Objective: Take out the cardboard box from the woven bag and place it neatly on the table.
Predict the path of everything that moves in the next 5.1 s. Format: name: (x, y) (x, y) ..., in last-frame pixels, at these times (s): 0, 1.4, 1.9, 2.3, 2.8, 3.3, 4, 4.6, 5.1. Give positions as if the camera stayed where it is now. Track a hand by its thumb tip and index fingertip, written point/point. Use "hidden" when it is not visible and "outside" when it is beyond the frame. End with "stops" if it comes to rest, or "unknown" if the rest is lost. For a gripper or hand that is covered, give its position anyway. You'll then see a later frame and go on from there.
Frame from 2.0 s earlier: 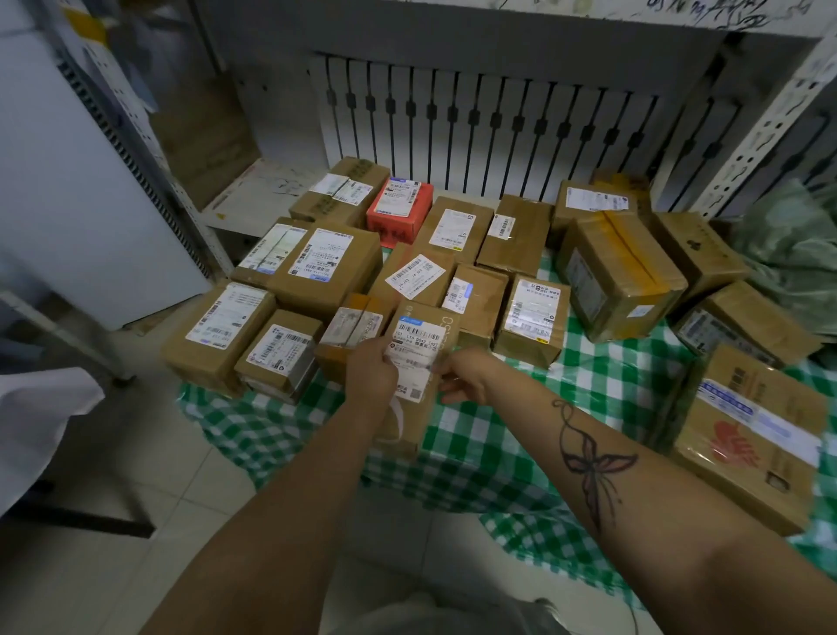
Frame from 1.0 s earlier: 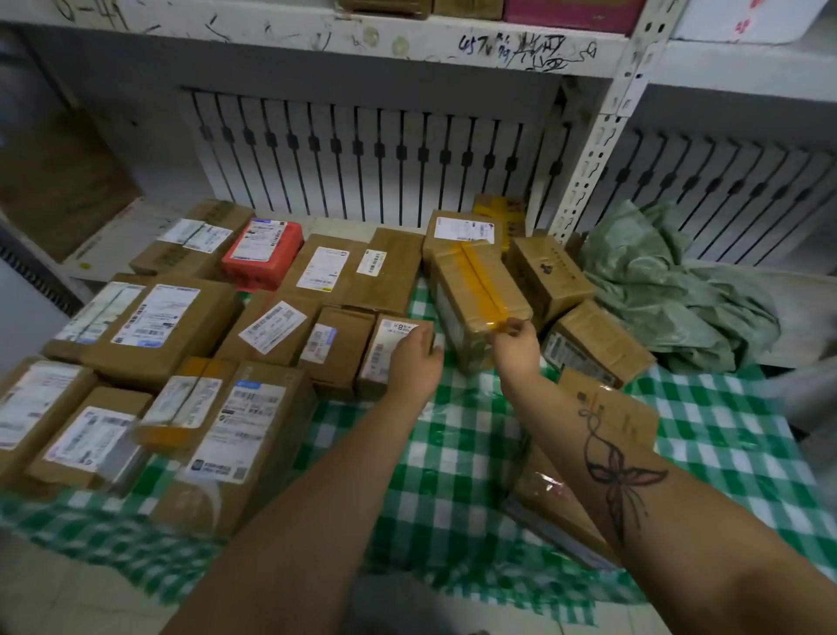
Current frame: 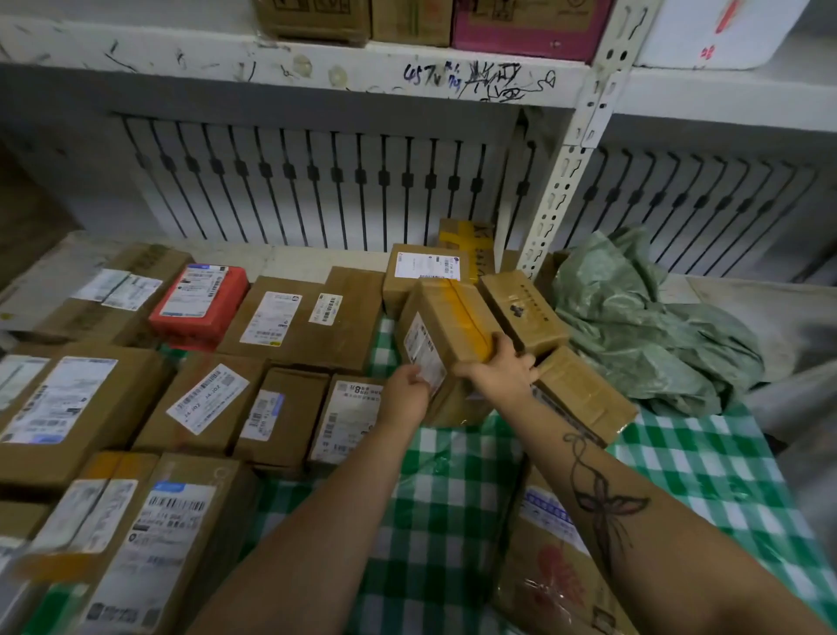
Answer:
cardboard box with orange tape stripe: (449, 347) (448, 337) (433, 334) (430, 338) stops
small cardboard box with handwriting on its label: (585, 395) (585, 395) (585, 395) (585, 395) (585, 395) (561, 390) (575, 348) (462, 404) (434, 427)
left hand: (421, 380)/(421, 366) (432, 340)/(379, 356) (409, 343)/(372, 349) (417, 355)/(365, 343) (480, 368)/(441, 338) (531, 399)/(531, 393) (545, 360)/(544, 367) (444, 412)/(448, 421) (410, 447)/(397, 426)
right hand: (452, 363)/(498, 330) (502, 337)/(514, 330) (486, 342)/(495, 328) (482, 351)/(497, 340) (518, 371)/(516, 357) (569, 416)/(604, 369) (609, 363)/(623, 354) (487, 406)/(485, 417) (459, 439)/(453, 441)

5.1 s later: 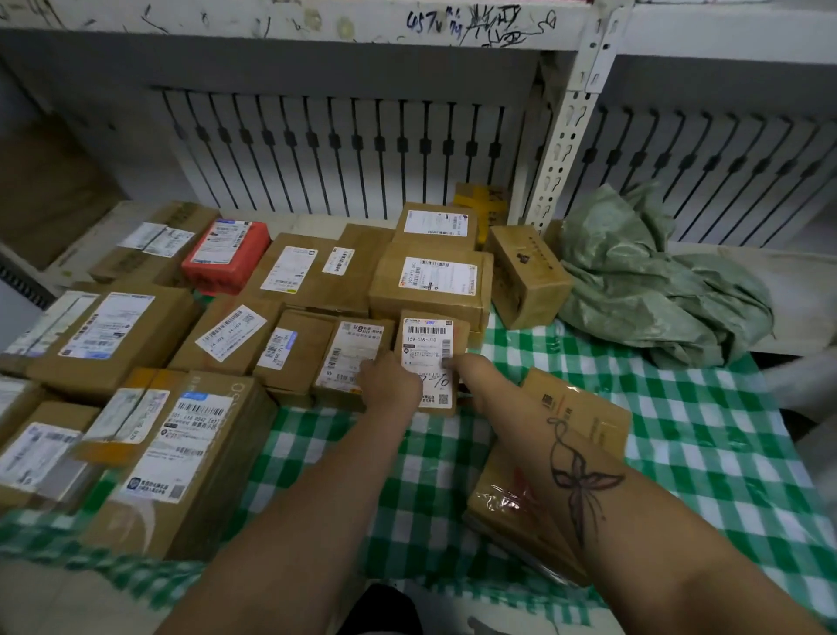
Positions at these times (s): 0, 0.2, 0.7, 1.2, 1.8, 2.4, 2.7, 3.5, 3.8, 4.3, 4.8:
cardboard box with small black logo: (527, 275) (527, 275) (526, 264) (522, 256) (533, 264) (508, 259) (511, 280) (405, 357) (339, 401) (293, 468) (287, 465)
left hand: (405, 374)/(395, 358) (411, 370)/(392, 358) (458, 305)/(453, 285) (505, 281)/(509, 270) (533, 279)/(520, 280) (542, 286)/(481, 291) (506, 294)/(483, 295) (366, 373)/(378, 360) (300, 430)/(299, 399) (257, 481)/(231, 447) (267, 493)/(261, 469)
right hand: (450, 369)/(442, 368) (454, 364)/(448, 374) (505, 303)/(518, 294) (518, 293)/(531, 281) (518, 294)/(556, 289) (542, 310)/(540, 294) (537, 306)/(574, 285) (411, 350)/(433, 348) (347, 405)/(371, 406) (300, 505)/(304, 475) (287, 496)/(302, 474)

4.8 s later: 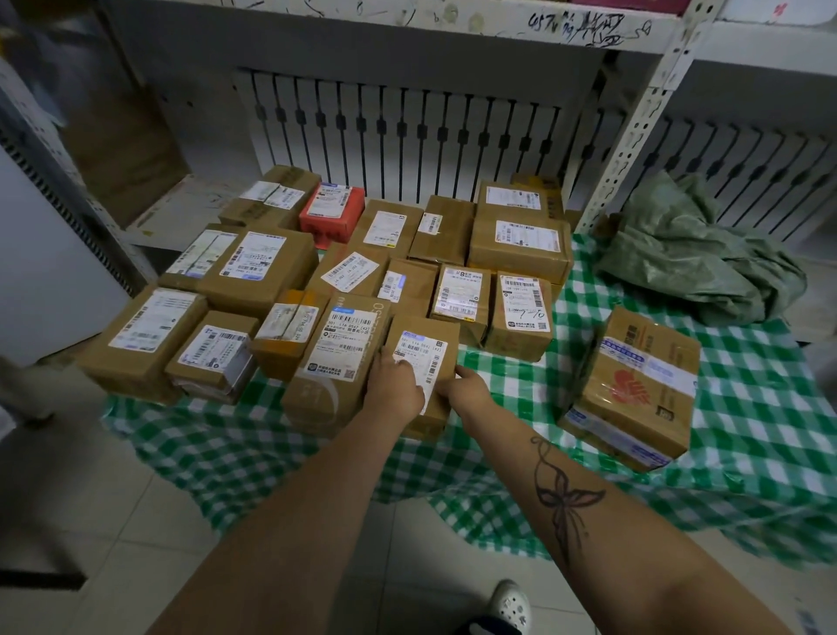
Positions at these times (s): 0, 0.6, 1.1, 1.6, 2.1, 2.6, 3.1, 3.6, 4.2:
cardboard box with red print and white-blue tape: (636, 388) (636, 388) (636, 388) (637, 382) (632, 379) (614, 376) (590, 390) (598, 378) (574, 378)
left hand: (419, 381)/(405, 368) (445, 370)/(437, 342) (504, 340)/(506, 325) (619, 354)/(602, 340) (671, 361)/(617, 346) (650, 327)/(629, 368) (603, 370)/(570, 353) (633, 374)/(574, 323) (574, 347)/(564, 362)
right hand: (438, 382)/(439, 373) (455, 374)/(452, 362) (527, 354)/(520, 341) (630, 362)/(641, 351) (683, 363)/(686, 367) (674, 340)/(650, 331) (646, 368)/(643, 358) (657, 334)/(656, 350) (623, 340)/(624, 349)

